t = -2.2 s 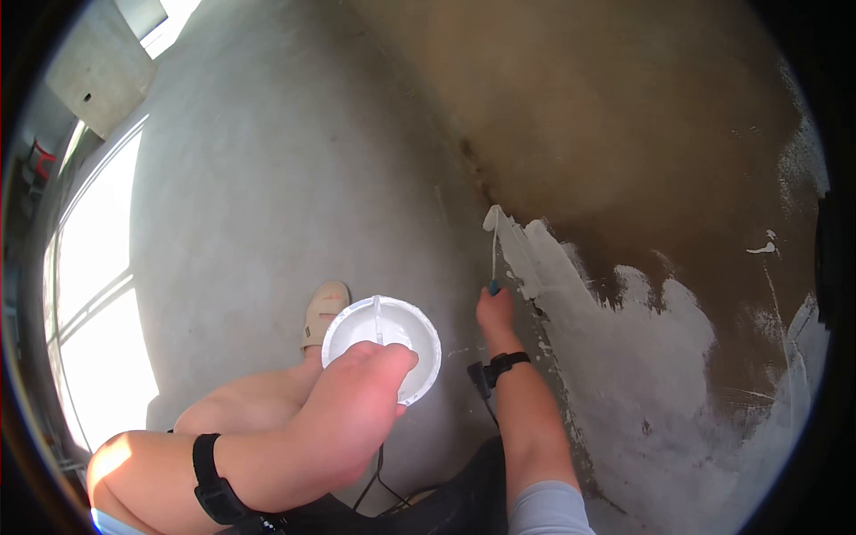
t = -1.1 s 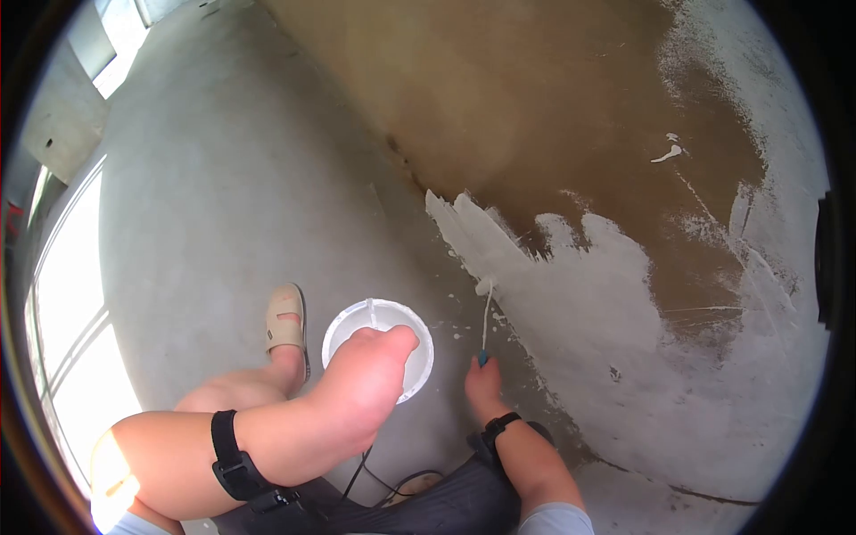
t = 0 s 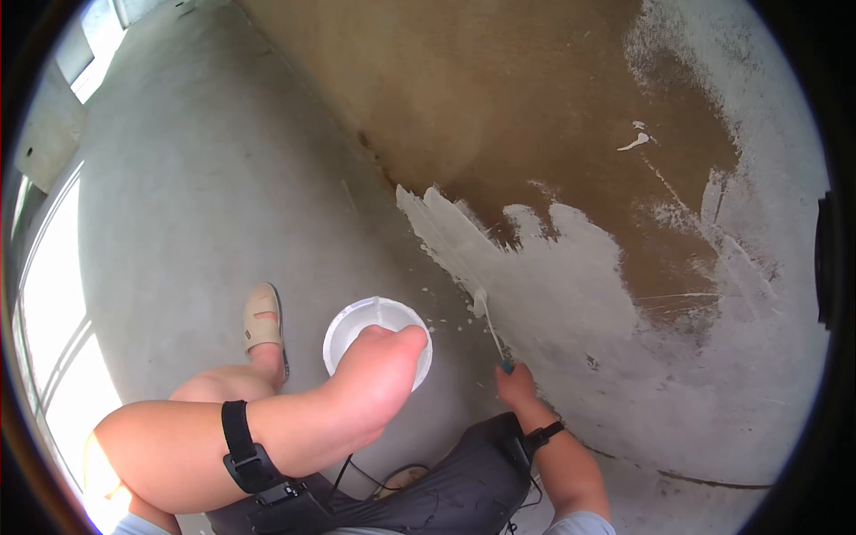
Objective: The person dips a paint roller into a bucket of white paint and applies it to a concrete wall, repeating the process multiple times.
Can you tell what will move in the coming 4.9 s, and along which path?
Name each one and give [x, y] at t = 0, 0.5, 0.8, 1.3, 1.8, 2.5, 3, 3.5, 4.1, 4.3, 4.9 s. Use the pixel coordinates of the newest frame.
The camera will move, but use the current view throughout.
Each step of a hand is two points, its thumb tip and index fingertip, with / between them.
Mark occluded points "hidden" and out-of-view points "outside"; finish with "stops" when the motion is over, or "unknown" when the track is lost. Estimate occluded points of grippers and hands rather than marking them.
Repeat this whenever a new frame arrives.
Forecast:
white paint bucket: [377, 346] [362, 335] [363, 333] [320, 340] [288, 304] [333, 346] [373, 348] [397, 343] [383, 346] [384, 347] [393, 332]
small paint roller with blue handle: [492, 333] [481, 317] [494, 326] [442, 259] [403, 215] [448, 272] [476, 316] [512, 330] [478, 280] [488, 287] [435, 372]
left hand: [427, 337]/[414, 348] [417, 323]/[408, 335] [424, 333]/[414, 345] [368, 332]/[365, 354] [337, 302]/[337, 320] [389, 329]/[385, 349] [404, 323]/[396, 332] [417, 301]/[414, 313] [418, 302]/[413, 314] [413, 302]/[406, 309] [404, 295]/[399, 306]
right hand: [501, 369]/[514, 372] [495, 357]/[507, 355] [500, 365]/[510, 366] [445, 298]/[456, 304] [407, 249]/[418, 255] [452, 309]/[465, 311] [474, 354]/[480, 365] [510, 378]/[516, 382] [482, 325]/[491, 332] [492, 334]/[493, 348] [456, 409]/[456, 425]

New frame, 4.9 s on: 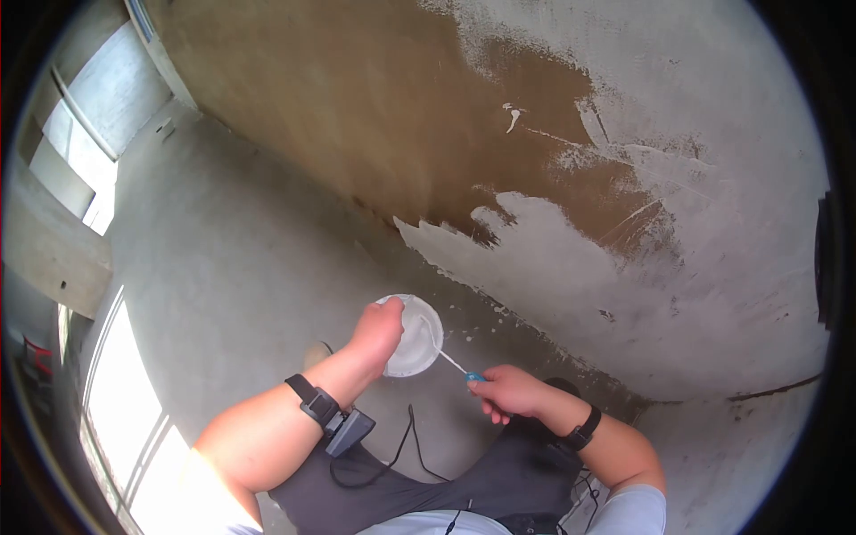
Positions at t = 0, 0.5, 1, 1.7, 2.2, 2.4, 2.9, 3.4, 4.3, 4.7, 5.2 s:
white paint bucket: [404, 336] [414, 346] [412, 337] [387, 339] [394, 341] [389, 342] [340, 344] [332, 333] [363, 354] [339, 339] [319, 326]
small paint roller with blue handle: [449, 360] [440, 373] [458, 363] [506, 295] [499, 287] [479, 275] [416, 237] [409, 231] [502, 296] [431, 256] [410, 240]
left hand: [400, 305]/[405, 316] [414, 318]/[420, 331] [409, 303]/[415, 313] [396, 296]/[402, 315] [401, 306]/[405, 323] [394, 310]/[401, 324] [360, 315]/[368, 332] [351, 301]/[351, 320] [384, 315]/[373, 332] [357, 308]/[356, 328] [344, 293]/[343, 316]
right hand: [475, 386]/[482, 400] [450, 376]/[448, 389] [480, 395]/[491, 406] [525, 343]/[529, 350] [514, 332]/[524, 333] [491, 317]/[500, 320] [429, 270]/[442, 274] [421, 265]/[434, 269] [514, 337]/[524, 338] [446, 288]/[460, 290] [423, 270]/[437, 271]

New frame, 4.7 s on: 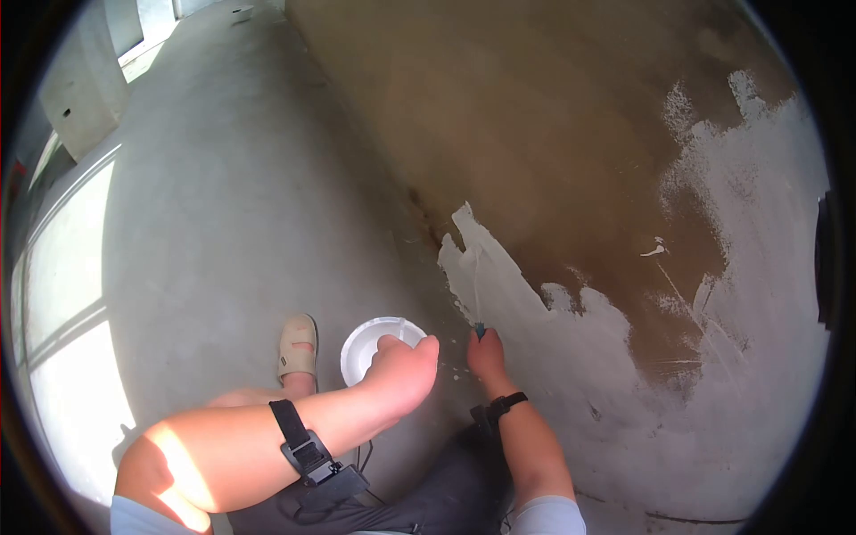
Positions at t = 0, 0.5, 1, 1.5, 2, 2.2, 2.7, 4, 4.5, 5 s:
white paint bucket: [385, 358] [364, 333] [376, 345] [391, 362] [427, 371] [429, 373] [410, 372] [408, 372] [427, 383] [435, 392]
small paint roller with blue handle: [475, 294] [458, 266] [475, 307] [464, 280] [535, 363] [562, 376] [531, 318] [539, 371] [533, 399] [455, 431]
left hand: [431, 341]/[401, 350] [420, 316]/[392, 331] [419, 320]/[399, 334] [428, 337]/[406, 350] [463, 344]/[434, 354] [458, 344]/[435, 352] [468, 335]/[433, 345] [443, 337]/[417, 343] [461, 341]/[441, 348] [461, 360]/[450, 368]
right hand: [475, 332]/[485, 337] [458, 302]/[468, 308] [473, 343]/[484, 347] [469, 314]/[479, 319] [540, 405]/[549, 407] [560, 424]/[566, 425] [531, 366]/[540, 373] [535, 414]/[542, 422] [535, 444]/[526, 461] [465, 456]/[456, 472]

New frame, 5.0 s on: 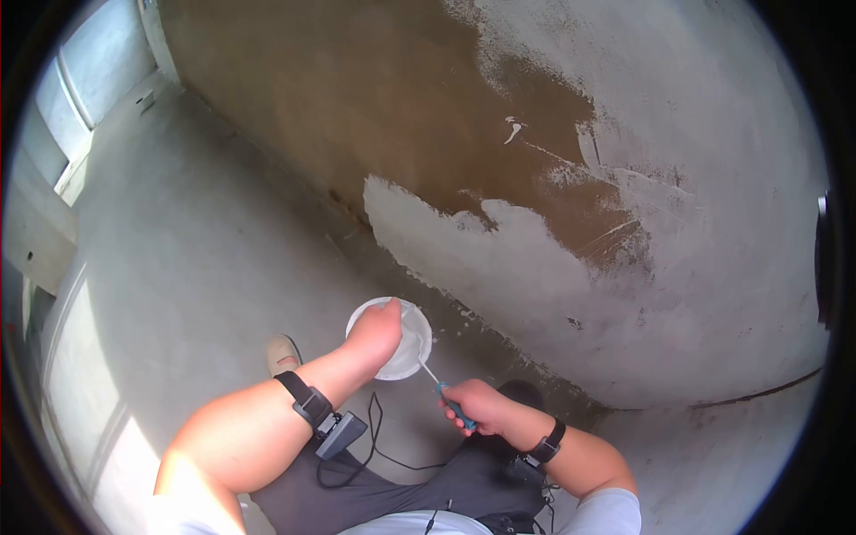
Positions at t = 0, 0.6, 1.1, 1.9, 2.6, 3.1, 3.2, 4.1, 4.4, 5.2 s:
white paint bucket: [391, 338] [396, 344] [390, 333] [379, 329] [341, 334] [336, 335] [336, 336] [365, 347] [366, 347] [351, 341]
small paint roller with blue handle: [427, 369] [422, 377] [444, 360] [516, 279] [415, 215] [386, 202] [393, 206] [528, 288] [522, 276] [378, 174]
left hand: [396, 301]/[398, 315] [408, 309]/[409, 326] [399, 287]/[394, 300] [389, 281]/[383, 298] [363, 284]/[358, 305] [341, 281]/[343, 307] [345, 282]/[345, 310] [383, 292]/[373, 319] [391, 291]/[381, 317] [375, 289]/[373, 320]
right hand: [446, 389]/[445, 407] [430, 378]/[429, 396] [470, 402]/[477, 404] [539, 335]/[542, 338] [433, 254]/[442, 261] [400, 235]/[411, 242] [410, 243]/[421, 250] [538, 345]/[542, 347] [537, 335]/[541, 339] [393, 209]/[409, 219]

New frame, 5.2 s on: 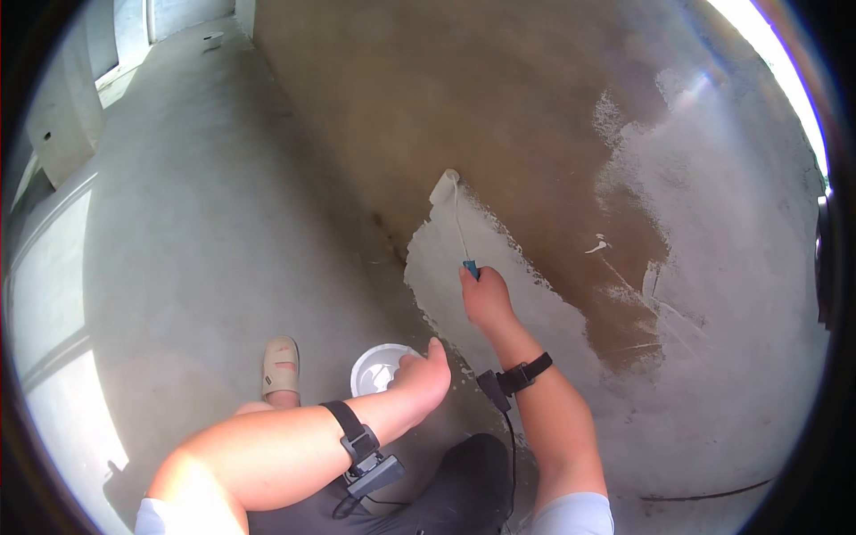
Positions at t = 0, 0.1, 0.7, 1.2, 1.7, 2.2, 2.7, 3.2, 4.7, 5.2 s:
white paint bucket: [389, 380] [389, 381] [413, 387] [413, 402] [422, 398] [403, 397] [393, 376] [394, 367] [234, 311] [197, 371]
small paint roller with blue handle: [460, 230] [459, 229] [517, 355] [543, 387] [568, 379] [549, 356] [478, 356] [461, 348] [455, 308] [476, 282]
left hand: [434, 342]/[412, 365] [435, 342]/[413, 365] [447, 350]/[419, 370] [455, 363]/[422, 380] [452, 364]/[424, 382] [446, 360]/[419, 378] [429, 349]/[408, 371] [424, 334]/[408, 357] [204, 314]/[212, 327] [146, 374]/[160, 393]
right hand: [466, 270]/[473, 281] [465, 270]/[471, 282] [520, 398]/[522, 405] [537, 434]/[533, 439] [584, 423]/[574, 422] [558, 383]/[557, 389] [483, 355]/[484, 359] [463, 351]/[464, 353] [455, 317]/[460, 319] [481, 295]/[485, 299]

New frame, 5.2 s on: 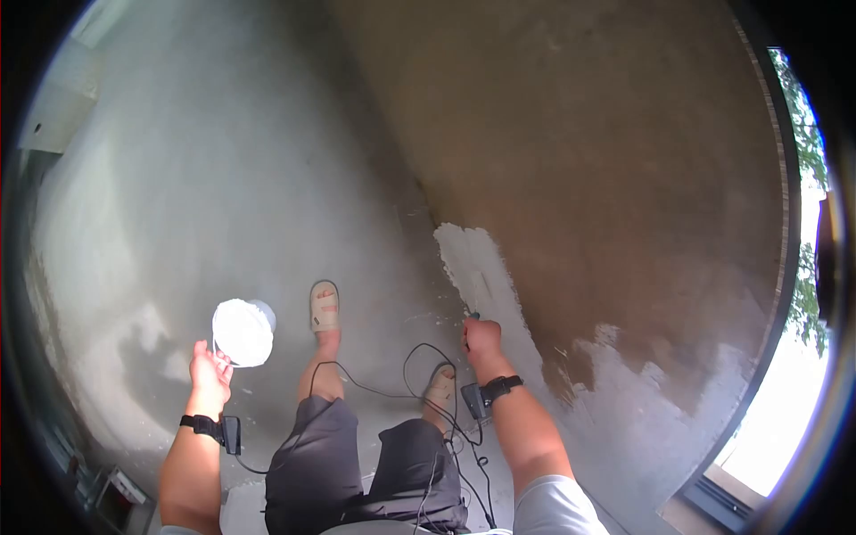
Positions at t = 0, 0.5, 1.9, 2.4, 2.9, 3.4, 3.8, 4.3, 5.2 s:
white paint bucket: [245, 332] [178, 384] [126, 310] [132, 260] [198, 319] [252, 435] [323, 479] [341, 481] [341, 487]
small paint roller with blue handle: [471, 310] [526, 348] [666, 522] outside [273, 474] [284, 470] [326, 485] [333, 489] [365, 492]
left hand: [207, 340]/[217, 350] [147, 376]/[163, 381] [85, 277]/[110, 289] [124, 221]/[132, 241] [175, 276]/[192, 296] [259, 428]/[273, 419] [303, 482]/[309, 473] [323, 484]/[325, 482] [330, 486]/[332, 482]
right hand: [470, 321]/[471, 328] [511, 374]/[505, 382] outside outside outside/[326, 530] [300, 515]/[313, 499] [333, 511]/[322, 515] [346, 507]/[337, 518] outside/[374, 523]

